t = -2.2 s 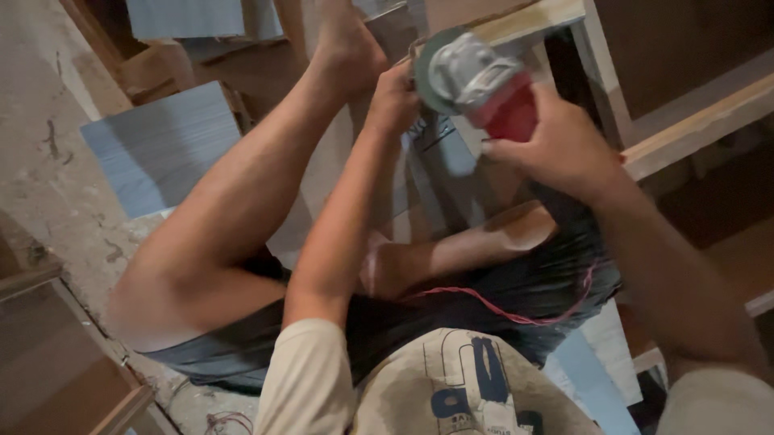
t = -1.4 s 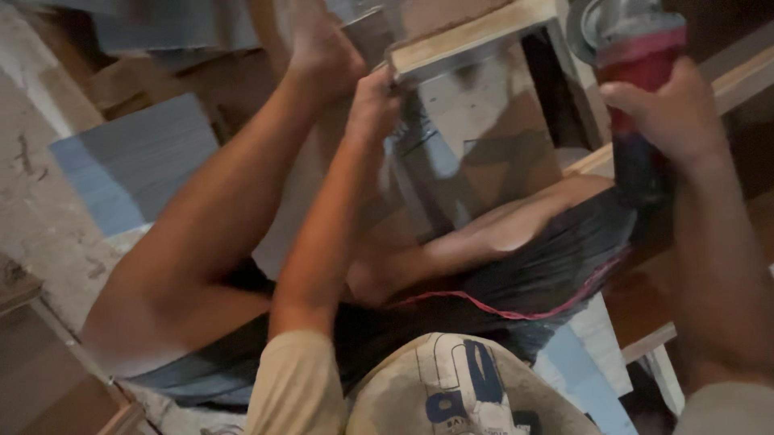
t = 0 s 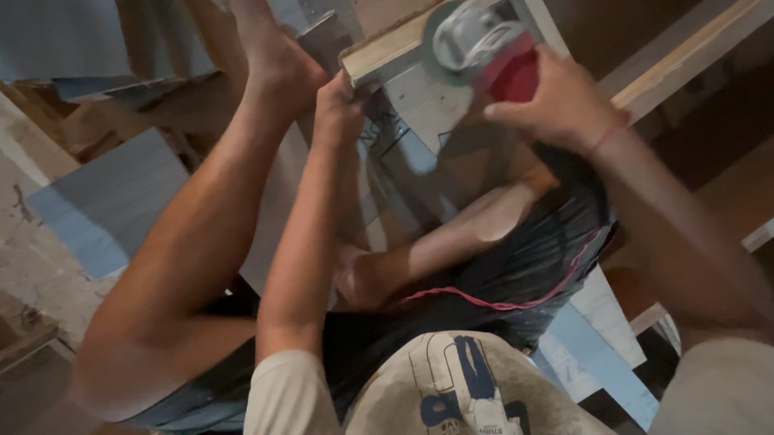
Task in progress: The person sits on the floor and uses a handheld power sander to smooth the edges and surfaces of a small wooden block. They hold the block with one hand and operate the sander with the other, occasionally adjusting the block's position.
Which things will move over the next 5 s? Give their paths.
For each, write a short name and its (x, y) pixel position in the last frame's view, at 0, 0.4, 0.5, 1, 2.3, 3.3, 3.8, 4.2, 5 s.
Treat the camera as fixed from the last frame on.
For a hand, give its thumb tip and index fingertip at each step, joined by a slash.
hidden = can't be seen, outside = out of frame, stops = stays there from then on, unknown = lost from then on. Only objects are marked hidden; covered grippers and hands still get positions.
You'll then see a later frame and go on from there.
red and black corded sander: (515, 75) (596, 46) (558, 70) (456, 116) (477, 69) (670, 64) (637, 65) (628, 83) (536, 109)
wooden block with blue-grey laminate face: (411, 46) (422, 41) (414, 47) (427, 34) (426, 37) (465, 16) outside (437, 50) (453, 25)
left hand: (375, 86)/(372, 62) (377, 86)/(376, 68) (377, 88)/(376, 71) (364, 96)/(373, 77) (374, 94)/(378, 78) (465, 47)/outside (462, 31)/outside (414, 82)/(410, 49) (420, 83)/(413, 39)
right hand: (493, 114)/(530, 56) (562, 82)/(588, 59) (525, 104)/(555, 59) (446, 151)/(474, 97) (474, 110)/(505, 56) (702, 51)/(657, 38) (655, 48)/(622, 50) (647, 68)/(608, 62) (516, 160)/(554, 88)

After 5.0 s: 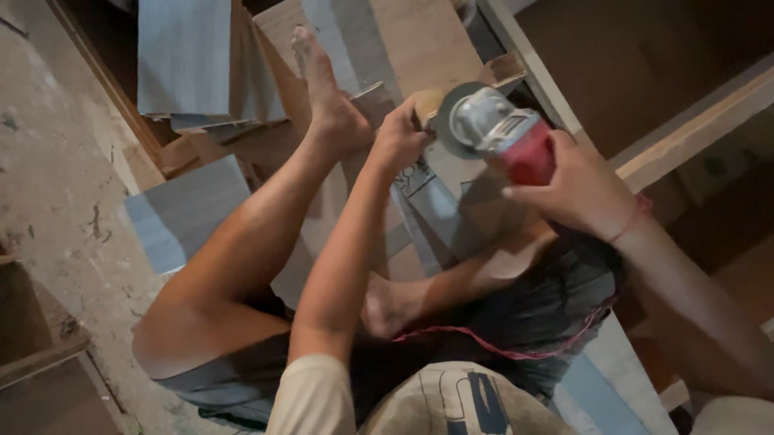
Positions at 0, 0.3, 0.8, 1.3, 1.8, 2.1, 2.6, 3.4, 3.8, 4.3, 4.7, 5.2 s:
red and black corded sander: (527, 155) (509, 158) (609, 133) (533, 155) (583, 129) (612, 127) (605, 128) (602, 116) (602, 108) (632, 116) (586, 130) (594, 126)
wooden block with blue-grey laminate face: (466, 91) (478, 96) (473, 106) (465, 102) (465, 110) (471, 108) (470, 112) (469, 113) (467, 111) (472, 114) (464, 114) (464, 114)
right hand: (509, 193)/(543, 141) (494, 196)/(526, 148) (584, 160)/(616, 119) (513, 192)/(548, 144) (557, 161)/(584, 117) (583, 148)/(607, 111) (577, 155)/(615, 114) (576, 145)/(609, 98) (573, 138)/(602, 80) (601, 142)/(632, 113) (567, 161)/(594, 114) (574, 157)/(604, 110)

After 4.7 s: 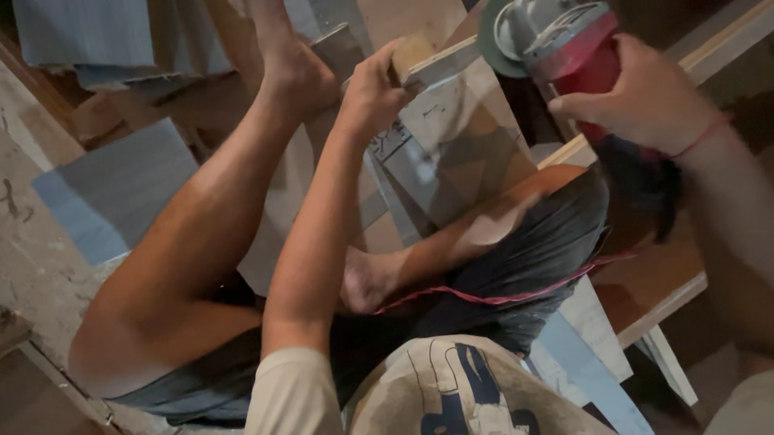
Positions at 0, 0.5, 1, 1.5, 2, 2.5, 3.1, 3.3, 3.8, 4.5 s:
red and black corded sander: (588, 75) (596, 70) (599, 70) (610, 66) (540, 121) (556, 108) (545, 106) (535, 104) (683, 88) (633, 108)
wooden block with blue-grey laminate face: (447, 58) (447, 58) (447, 59) (451, 58) (454, 54) (442, 67) (421, 61) (431, 45) (452, 36) (403, 54)
left hand: (419, 90)/(415, 45) (416, 92)/(416, 47) (419, 93)/(415, 50) (416, 93)/(414, 49) (417, 91)/(415, 45) (423, 90)/(419, 53) (414, 89)/(417, 49) (415, 88)/(415, 47) (403, 89)/(401, 24) (359, 57)/(384, 34)
right hand: (565, 113)/(596, 55) (571, 109)/(607, 50) (573, 108)/(607, 51) (581, 103)/(613, 52) (517, 163)/(548, 106) (529, 147)/(571, 86) (528, 149)/(567, 92) (520, 146)/(555, 89) (691, 77)/(668, 69) (645, 96)/(613, 96)

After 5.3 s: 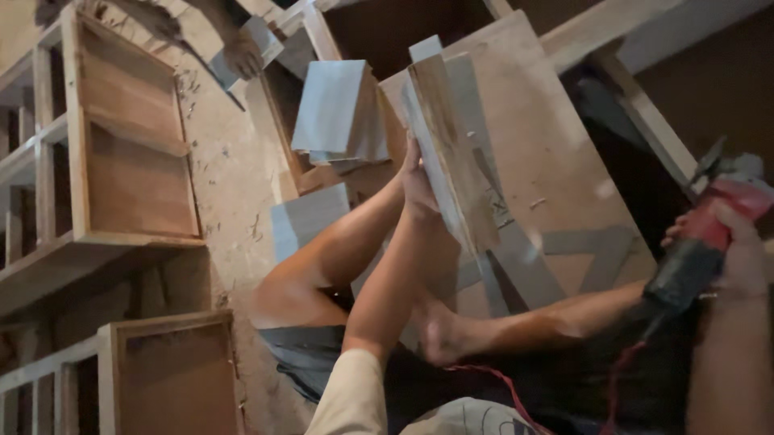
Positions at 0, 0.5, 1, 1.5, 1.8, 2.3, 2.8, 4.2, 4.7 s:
red and black corded sander: (711, 227) (706, 229) (673, 303) (587, 301) (529, 293) (496, 288) (653, 298) (656, 195) (625, 213)
wooden block with blue-grey laminate face: (447, 155) (407, 138) (427, 125) (278, 154) (284, 204) (315, 212) (324, 215) hidden hidden
left hand: (411, 134)/(450, 126) (382, 136)/(427, 136) (371, 112)/(422, 96) (183, 147)/(215, 137) (231, 217)/(260, 204) (309, 240)/(327, 252) (285, 213)/(280, 217) (581, 242)/(583, 237) (557, 256)/(562, 266)
right hand: (718, 208)/(689, 216) (707, 213)/(686, 218) (465, 293)/(470, 261) (376, 306)/(372, 265) (350, 298)/(337, 294) (350, 281)/(321, 285) (619, 208)/(568, 201) (675, 182)/(646, 180) (645, 197)/(613, 197)

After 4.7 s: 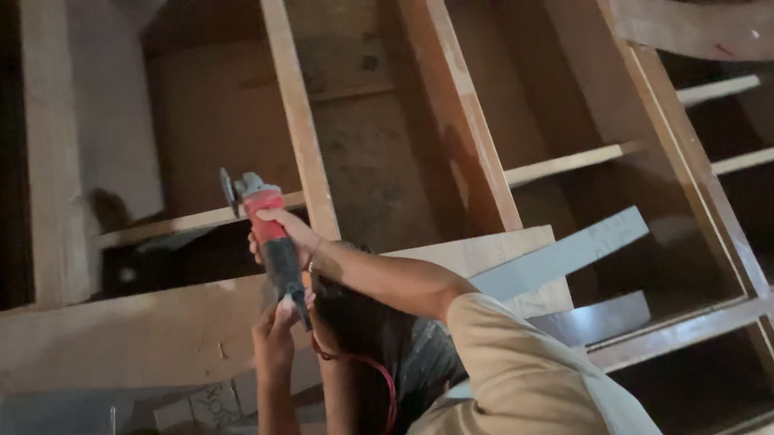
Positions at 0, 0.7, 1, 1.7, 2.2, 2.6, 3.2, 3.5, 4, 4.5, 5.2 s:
red and black corded sander: (270, 232) (275, 185) (281, 185) (287, 184) (298, 194) (301, 182) (306, 169) (292, 181) (288, 187) stops
left hand: (284, 305)/(299, 298) (180, 335)/(174, 326) outside outside outside outside outside outside outside outside outside
right hand: (261, 214)/(252, 234) (275, 165)/(258, 181) (282, 164)/(269, 176) (286, 161)/(276, 167) (296, 169)/(293, 180) (304, 162)/(305, 176) (312, 151)/(309, 160) (294, 160)/(281, 177) (287, 167)/(275, 183) stops

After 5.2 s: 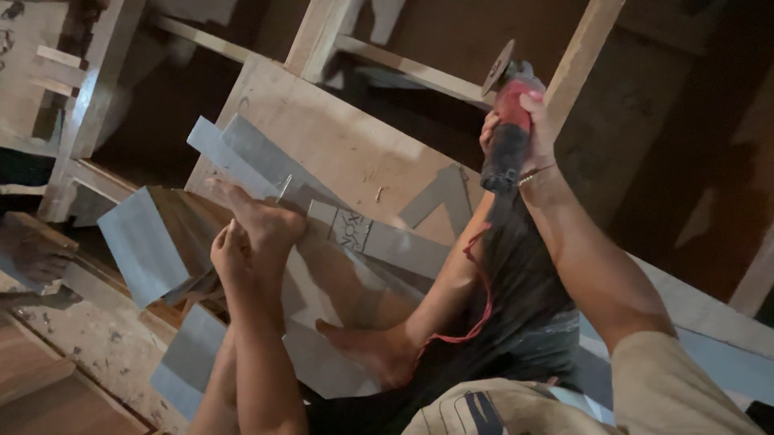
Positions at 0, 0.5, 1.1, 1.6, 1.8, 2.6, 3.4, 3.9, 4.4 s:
red and black corded sander: (513, 117) (527, 112) (453, 154) (402, 208) (396, 222) (355, 189) (394, 218) (379, 218) (372, 200)
left hand: (238, 217)/(259, 215) (237, 218)/(258, 215) (255, 210)/(257, 205) (294, 181)/(221, 174) (300, 184)/(221, 175) (361, 160)/(352, 159) (387, 193)/(394, 171) (375, 194)/(364, 178) (365, 173)/(358, 169)
right hand: (527, 96)/(500, 104) (556, 95)/(512, 105) (477, 129)/(431, 149) (414, 189)/(371, 213) (408, 197)/(368, 221) (355, 232)/(347, 225) (400, 266)/(407, 267) (394, 272)/(397, 263) (386, 236)/(389, 234)

